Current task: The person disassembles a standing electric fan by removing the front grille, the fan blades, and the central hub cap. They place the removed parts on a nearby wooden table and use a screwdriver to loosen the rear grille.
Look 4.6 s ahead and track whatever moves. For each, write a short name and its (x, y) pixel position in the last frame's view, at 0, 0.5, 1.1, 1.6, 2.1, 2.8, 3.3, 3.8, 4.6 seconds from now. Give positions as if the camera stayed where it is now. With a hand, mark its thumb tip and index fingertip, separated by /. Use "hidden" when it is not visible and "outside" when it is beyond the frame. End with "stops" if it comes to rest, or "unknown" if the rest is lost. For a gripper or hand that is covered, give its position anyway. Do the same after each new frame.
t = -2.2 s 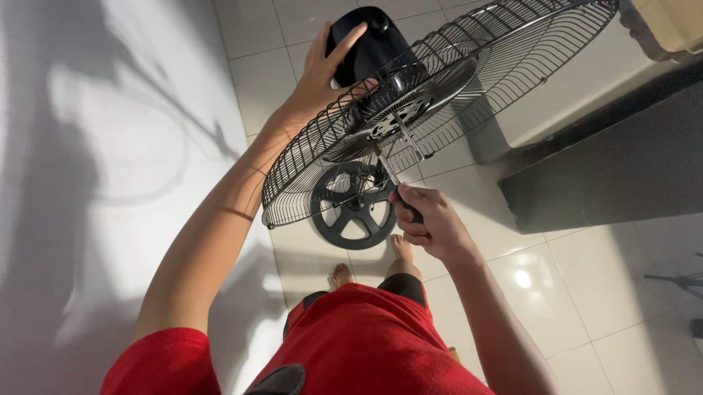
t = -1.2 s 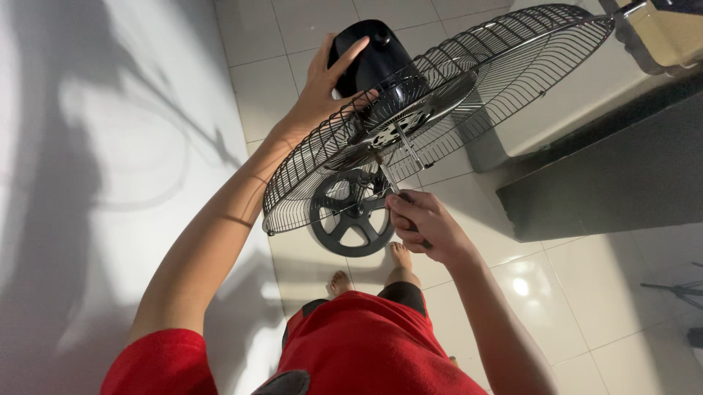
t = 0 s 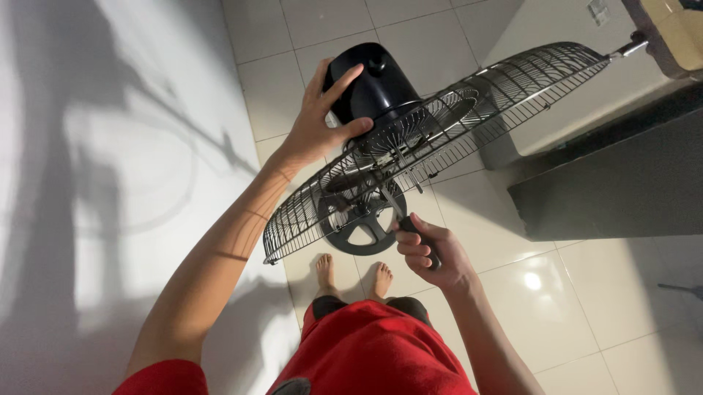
black-handled screwdriver: (406, 223) (396, 219) (391, 221) stops
left hand: (370, 129)/(360, 70) (369, 124)/(360, 63) (398, 92)/(387, 49) stops
right hand: (417, 211)/(399, 225) (410, 220)/(388, 233) (401, 219)/(390, 232) (378, 227)/(388, 232) (393, 215)/(379, 223) (383, 223)/(373, 223) (384, 220)/(370, 207) (387, 222)/(379, 209) (387, 221)/(381, 241)

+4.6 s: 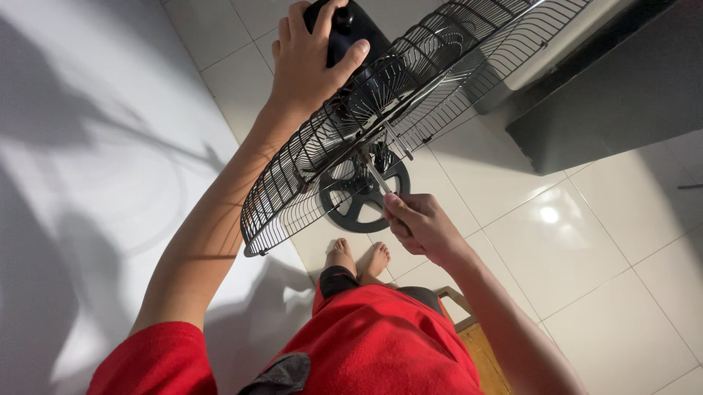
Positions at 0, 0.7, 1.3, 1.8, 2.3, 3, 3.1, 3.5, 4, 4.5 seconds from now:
right hand: (392, 194)/(391, 217) (409, 196)/(388, 206) (400, 195)/(384, 209) (393, 204)/(399, 201) (393, 199)/(385, 213) (388, 205)/(395, 209) (385, 206)/(394, 202) (409, 188)/(385, 207) (400, 182)/(391, 205) (383, 199)/(400, 205)

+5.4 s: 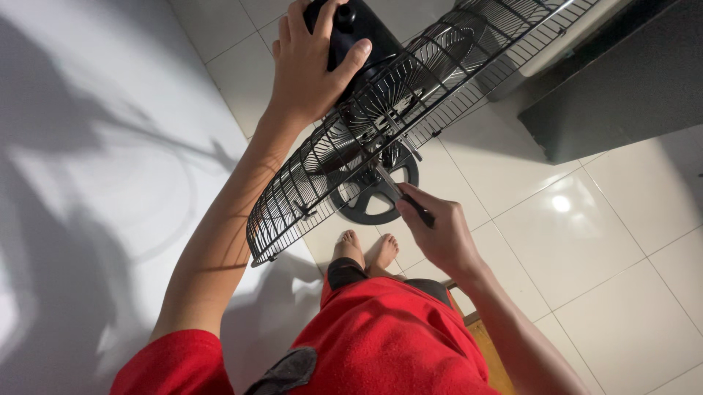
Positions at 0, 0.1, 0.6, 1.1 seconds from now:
right hand: (401, 206)/(403, 186) (396, 206)/(400, 181) (411, 187)/(400, 217) (398, 204)/(413, 210)

